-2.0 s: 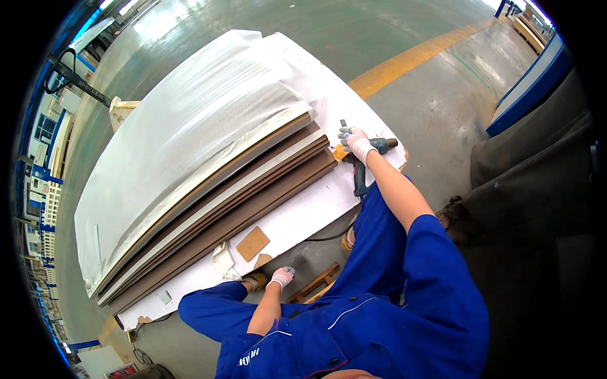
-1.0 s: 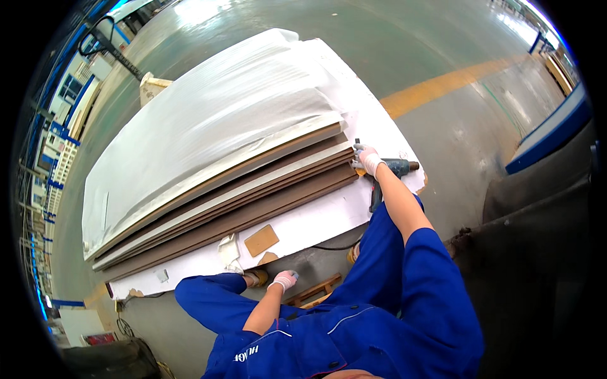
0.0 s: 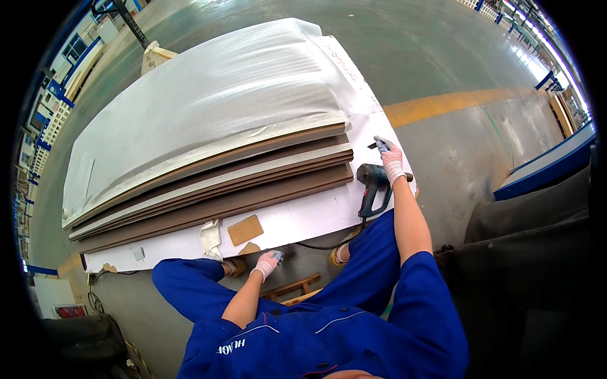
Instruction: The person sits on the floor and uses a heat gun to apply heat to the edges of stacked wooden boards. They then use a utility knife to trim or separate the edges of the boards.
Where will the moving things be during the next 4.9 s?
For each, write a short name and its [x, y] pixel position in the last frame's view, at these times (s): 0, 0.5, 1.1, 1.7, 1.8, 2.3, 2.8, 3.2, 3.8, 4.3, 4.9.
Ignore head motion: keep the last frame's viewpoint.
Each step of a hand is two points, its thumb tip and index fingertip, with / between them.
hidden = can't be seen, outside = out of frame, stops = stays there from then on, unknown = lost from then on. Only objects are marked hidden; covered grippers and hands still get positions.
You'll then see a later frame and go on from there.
dark metal knife blade: [374, 145] [373, 143] [358, 152] [359, 153] [358, 154] [360, 154] [358, 154] [354, 155] [354, 154] [351, 154] [349, 156]
left hand: [280, 254]/[283, 257] [279, 269]/[279, 268] unknown
right hand: [379, 143]/[376, 138] [375, 142]/[374, 145] [364, 154]/[361, 151] [365, 156]/[362, 153] [365, 156]/[362, 152] [364, 157]/[361, 153] [364, 157]/[359, 153] [367, 161]/[359, 154] [367, 160]/[360, 155] [360, 164]/[356, 158] [358, 160]/[356, 160]

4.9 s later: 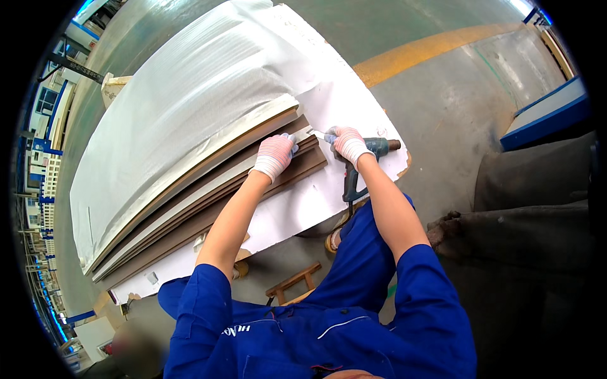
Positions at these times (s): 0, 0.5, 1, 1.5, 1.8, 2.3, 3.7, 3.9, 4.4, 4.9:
dark metal knife blade: [320, 135] [316, 138] [315, 141] [307, 143] [302, 144] [298, 144] [283, 146] [281, 146] [281, 148] [261, 158]
left hand: [294, 146]/[288, 146] [291, 147]/[290, 145] [292, 149]/[285, 146] [282, 149]/[282, 147] [283, 149]/[283, 147] [288, 151]/[284, 146] [271, 162]/[272, 160] [272, 163]/[272, 160] [274, 164]/[274, 161] [237, 183]/[234, 180]
right hand: [330, 139]/[329, 138] [329, 143]/[328, 142] [323, 143]/[325, 143] [318, 156]/[315, 145] [312, 156]/[312, 148] [304, 150]/[308, 151] [295, 149]/[291, 138] [294, 152]/[292, 148] [296, 155]/[296, 153] [268, 169]/[264, 159]

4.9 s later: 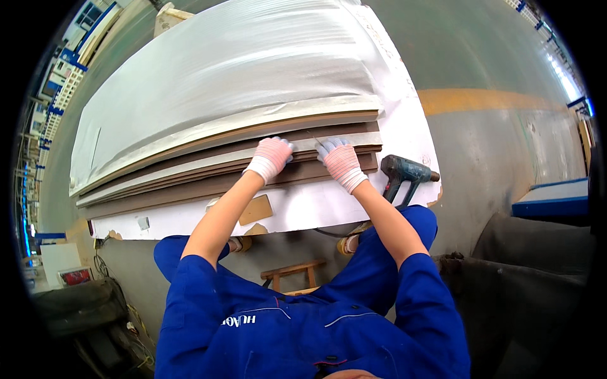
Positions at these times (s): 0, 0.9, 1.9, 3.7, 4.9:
dark metal knife blade: [319, 143] [288, 144] [259, 151] [205, 156] [317, 209]
left hand: [284, 157]/[282, 153] [262, 158]/[263, 158] [234, 168]/[236, 166] [189, 174]/[187, 169] [293, 339]/[278, 329]
right hand: [322, 156]/[321, 145] [293, 158]/[290, 150] [270, 162]/[265, 158] [214, 170]/[212, 164] [311, 214]/[315, 214]

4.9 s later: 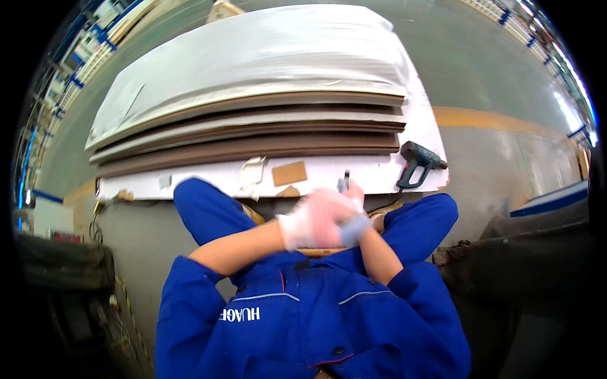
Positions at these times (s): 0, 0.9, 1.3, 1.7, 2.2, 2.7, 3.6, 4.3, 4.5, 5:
dark metal knife blade: [346, 179] [403, 159] [411, 164] [409, 151] [401, 136] [391, 130] [385, 133] [364, 130] [356, 130] [346, 132]
thin tan edge banding strip: hidden hidden hidden hidden [390, 140] [387, 138] [384, 143] [371, 138] [364, 137] [362, 138]
left hand: [352, 239]/[339, 226] [468, 325]/[445, 309] [381, 115]/[378, 113] [387, 131]/[396, 119] [382, 130]/[389, 128] [376, 120]/[390, 116] [368, 123]/[387, 121] [334, 127]/[344, 121] [334, 127]/[340, 120] [320, 132]/[323, 125]
right hand: [342, 181]/[343, 185] [392, 163]/[392, 155] [405, 170]/[412, 168] [405, 156]/[405, 156] [404, 141]/[402, 142] [396, 135]/[393, 138] [389, 134]/[386, 138] [370, 136]/[368, 140] [363, 135]/[361, 139] [352, 135]/[350, 139]

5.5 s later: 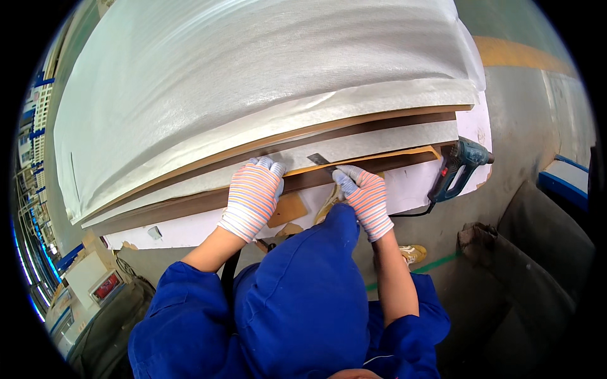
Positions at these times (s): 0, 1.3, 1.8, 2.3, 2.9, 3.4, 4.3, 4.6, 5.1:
dark metal knife blade: [322, 163] [325, 159] [383, 245] [397, 265] hidden hidden hidden [391, 260] [374, 243]
white cloth rag: hidden [242, 223] [242, 223] [251, 218] [114, 42] [124, 62] stops
tan rectangular pad: [288, 208] [288, 208] [288, 208] [288, 208] [292, 203] [294, 199] [143, 124] [146, 125] [149, 127]
thin tan edge banding strip: [365, 158] [374, 147] [382, 159] stops
left hand: [278, 183]/[278, 171] [256, 162]/[257, 156] [272, 154]/[277, 142] [255, 228]/[252, 207] [100, 121]/[52, 133] [292, 222]/[285, 187] [141, 150]/[132, 136] [157, 149]/[147, 136] [228, 187]/[225, 164]
right hand: [336, 175]/[338, 171] [334, 167]/[330, 164] [379, 264]/[379, 246] [379, 282]/[377, 273] [374, 264]/[373, 258] [373, 278]/[368, 272] [378, 269]/[372, 262] [382, 266]/[377, 258] [368, 246]/[369, 238]

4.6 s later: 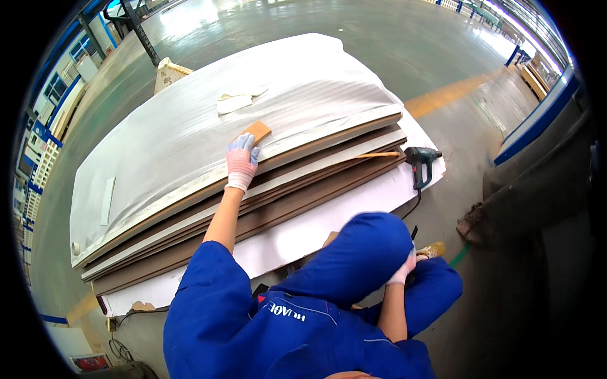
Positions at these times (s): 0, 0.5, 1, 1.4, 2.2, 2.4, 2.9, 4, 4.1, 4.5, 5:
dark metal knife blade: [414, 235] [395, 206] [372, 186] [372, 175] [357, 168] [348, 169] [342, 172] [325, 181] [324, 182] [322, 187] [320, 181]
thin tan edge banding strip: [376, 155] [376, 155] [376, 155] [376, 155] [358, 166] [354, 166] [351, 166] [339, 166] [338, 166] [337, 167] [328, 175]
left hand: [257, 149]/[255, 138] [299, 181]/[296, 167] [321, 177]/[327, 167] [315, 181]/[327, 170] [313, 185]/[319, 176] [313, 183]/[313, 180] [315, 184]/[314, 182] [298, 188]/[299, 184] [298, 188]/[298, 186] [297, 188]/[297, 185] [275, 202]/[274, 198]
right hand: [410, 243]/[403, 241] [392, 209]/[390, 207] [375, 191]/[373, 194] [372, 178]/[370, 180] [360, 170]/[358, 174] [352, 171]/[351, 177] [344, 174]/[343, 181] [328, 183]/[328, 190] [326, 184]/[326, 191] [324, 189]/[325, 194] [322, 184]/[321, 191]

